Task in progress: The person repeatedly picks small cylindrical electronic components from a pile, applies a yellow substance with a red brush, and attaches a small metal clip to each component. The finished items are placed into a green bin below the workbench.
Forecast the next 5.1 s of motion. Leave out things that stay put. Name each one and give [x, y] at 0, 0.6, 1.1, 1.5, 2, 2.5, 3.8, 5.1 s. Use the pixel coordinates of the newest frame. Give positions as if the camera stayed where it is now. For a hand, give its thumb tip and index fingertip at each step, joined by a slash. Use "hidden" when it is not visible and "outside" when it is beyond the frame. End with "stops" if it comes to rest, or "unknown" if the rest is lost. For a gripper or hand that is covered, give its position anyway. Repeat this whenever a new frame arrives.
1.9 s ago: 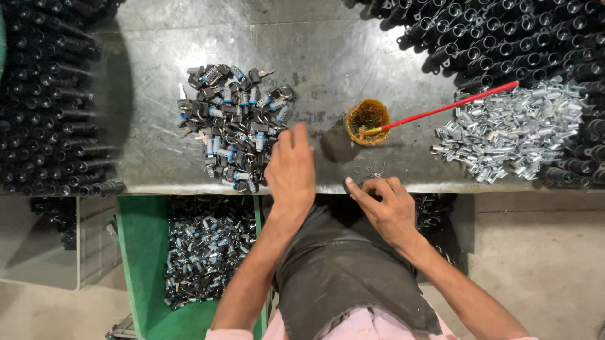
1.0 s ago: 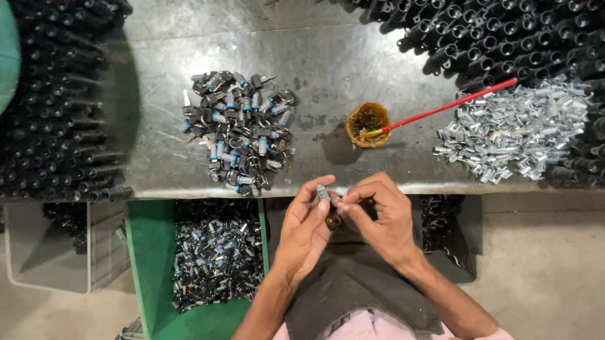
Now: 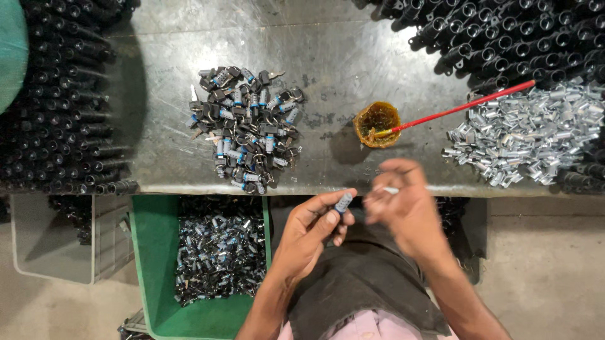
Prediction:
red-handled brush: [454, 110] [490, 141] [447, 143] [453, 113] [453, 113] [453, 113] [447, 154] [448, 120]
grey and blue lock cylinder with key: [343, 203] [354, 165] [328, 186] hidden hidden hidden hidden hidden
grey and blue lock cylinder with key: hidden hidden hidden hidden [286, 125] [335, 190] [334, 161] hidden
left hand: [335, 211]/[346, 194] [341, 172]/[349, 167] [313, 199]/[329, 187] [240, 214]/[232, 214] [291, 130]/[283, 121] [329, 197]/[333, 183] [323, 168]/[332, 161] [339, 204]/[342, 203]
right hand: [375, 200]/[393, 161] [451, 138]/[451, 129] [416, 162]/[416, 153] [371, 203]/[370, 184] [383, 206]/[380, 199] [349, 199]/[354, 193] [432, 152]/[431, 143] [357, 209]/[358, 203]

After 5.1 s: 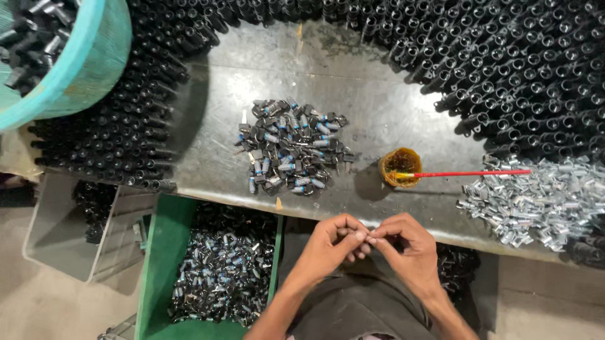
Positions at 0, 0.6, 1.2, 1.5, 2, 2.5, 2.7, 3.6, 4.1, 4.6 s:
red-handled brush: [463, 174] [463, 174] [463, 174] [463, 174] [463, 174] [463, 174] [463, 174] [474, 173] [472, 194] [467, 162]
grey and blue lock cylinder with key: hidden hidden hidden [289, 106] [355, 225] [362, 221] [365, 223] [369, 205] [371, 192] hidden
left hand: [360, 231]/[362, 232] [357, 226]/[357, 236] [286, 98]/[296, 84] [283, 112]/[280, 102] [347, 217]/[367, 219] [355, 226]/[363, 216] [356, 227]/[367, 219] [360, 207]/[365, 202] [361, 197]/[369, 195] [272, 246]/[272, 230]
right hand: [375, 240]/[377, 234] [367, 238]/[367, 231] [376, 232]/[380, 234] [374, 236]/[378, 236] [370, 232]/[376, 227] [368, 230]/[373, 226] [370, 234]/[377, 225] [464, 172]/[464, 164] [473, 193]/[471, 188] [385, 233]/[382, 216]

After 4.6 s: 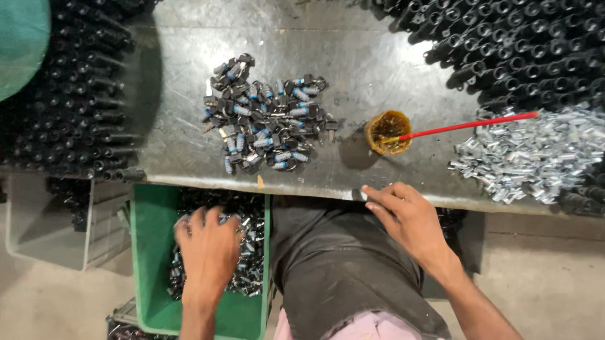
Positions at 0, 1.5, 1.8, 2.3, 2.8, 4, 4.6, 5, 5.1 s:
red-handled brush: [460, 127] [460, 127] [460, 127] [460, 127] [460, 127] [460, 127] [445, 143] [469, 170] [470, 173]
grey and blue lock cylinder with key: hidden [333, 206] [357, 184] [326, 198] [339, 201] [349, 210] [351, 177] [353, 165] [357, 164]
left hand: [252, 232]/[250, 216] [354, 205]/[350, 202] [362, 183]/[352, 182] [329, 192]/[345, 201] [337, 207]/[347, 190] [348, 217]/[341, 209] [349, 188]/[345, 178] [354, 176]/[350, 167] [355, 176]/[349, 167]
right hand: [371, 206]/[367, 188] [362, 210]/[364, 202] [370, 199]/[374, 193] [372, 208]/[375, 204] [354, 215]/[360, 208] [359, 216]/[369, 206] [435, 138]/[440, 131] [462, 163]/[460, 160] [459, 162]/[459, 160]

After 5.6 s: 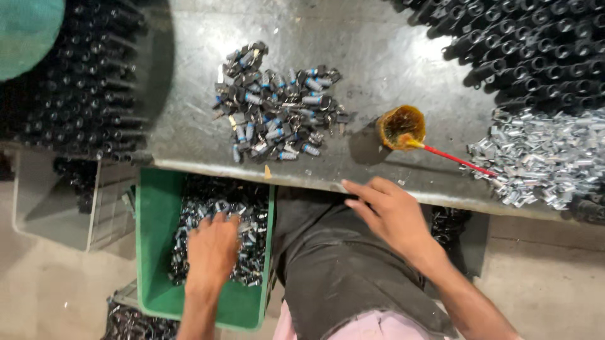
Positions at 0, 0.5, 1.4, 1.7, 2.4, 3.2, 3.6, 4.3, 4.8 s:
red-handled brush: [449, 157] [449, 157] [449, 157] [459, 151] [486, 177] [481, 107] [481, 107] [481, 107] [486, 115]
grey and blue lock cylinder with key: hidden [293, 166] [353, 209] [348, 197] [370, 163] hidden hidden hidden hidden
grey and blue lock cylinder with key: [310, 149] [310, 149] [310, 149] [310, 149] [310, 149] [314, 152] [333, 197] [355, 205] [348, 187]
left hand: [250, 223]/[244, 213] [293, 171]/[288, 162] [346, 212]/[354, 202] [341, 204]/[342, 193] [357, 166]/[364, 163] [309, 160]/[311, 151] [324, 189]/[342, 194] [345, 207]/[357, 203] [343, 194]/[346, 183]
right hand: [352, 204]/[349, 183] [333, 200]/[332, 181] [396, 203]/[390, 183] [464, 154]/[454, 145] [459, 161]/[459, 153] [364, 197]/[367, 166] [367, 210]/[369, 203] [363, 213]/[373, 205] [451, 128]/[455, 116]

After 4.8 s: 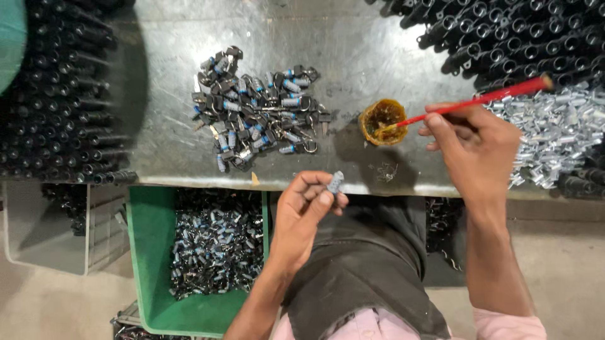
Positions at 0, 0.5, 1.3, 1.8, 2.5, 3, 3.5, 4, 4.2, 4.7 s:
red-handled brush: [465, 105] [467, 157] [451, 130] [451, 130] [451, 130] [451, 130] [460, 142] [450, 143] [453, 119] [453, 119]
grey and blue lock cylinder with key: [334, 185] [350, 162] hidden hidden hidden hidden hidden hidden hidden hidden
grey and blue lock cylinder with key: [289, 149] [289, 149] [289, 149] [266, 175] [333, 196] [346, 203] [350, 155] [328, 171] hidden hidden
left hand: [328, 194]/[331, 182] [337, 169]/[348, 164] [285, 172]/[279, 156] [272, 178]/[276, 171] [332, 202]/[337, 188] [340, 207]/[351, 197] [340, 158]/[347, 154] [317, 183]/[327, 168] [252, 264]/[256, 254] [292, 172]/[258, 145]
right hand: [431, 120]/[435, 108] [444, 152]/[443, 144] [366, 189]/[365, 168] [369, 177]/[368, 158] [352, 203]/[356, 197] [357, 209]/[372, 189] [455, 135]/[456, 131] [448, 154]/[447, 148] [390, 200]/[388, 181] [369, 199]/[373, 173]

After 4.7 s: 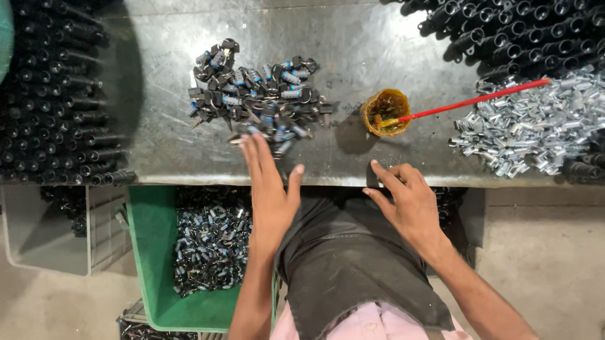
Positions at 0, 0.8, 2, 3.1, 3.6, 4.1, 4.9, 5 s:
grey and blue lock cylinder with key: hidden hidden hidden hidden [531, 213] [313, 189] [335, 196] [332, 187]
left hand: [291, 166]/[256, 140] [295, 168]/[297, 158] [294, 143]/[280, 135] [155, 100]/[180, 90] [503, 218]/[518, 215] [308, 197]/[312, 184] [326, 198]/[338, 186] [324, 195]/[331, 183]
right hand: [369, 192]/[374, 166] [343, 196]/[348, 190] [365, 187]/[371, 182] [353, 207]/[358, 206] [345, 218]/[350, 211] [337, 200]/[341, 196] [374, 189]/[391, 158] [415, 154]/[431, 124]

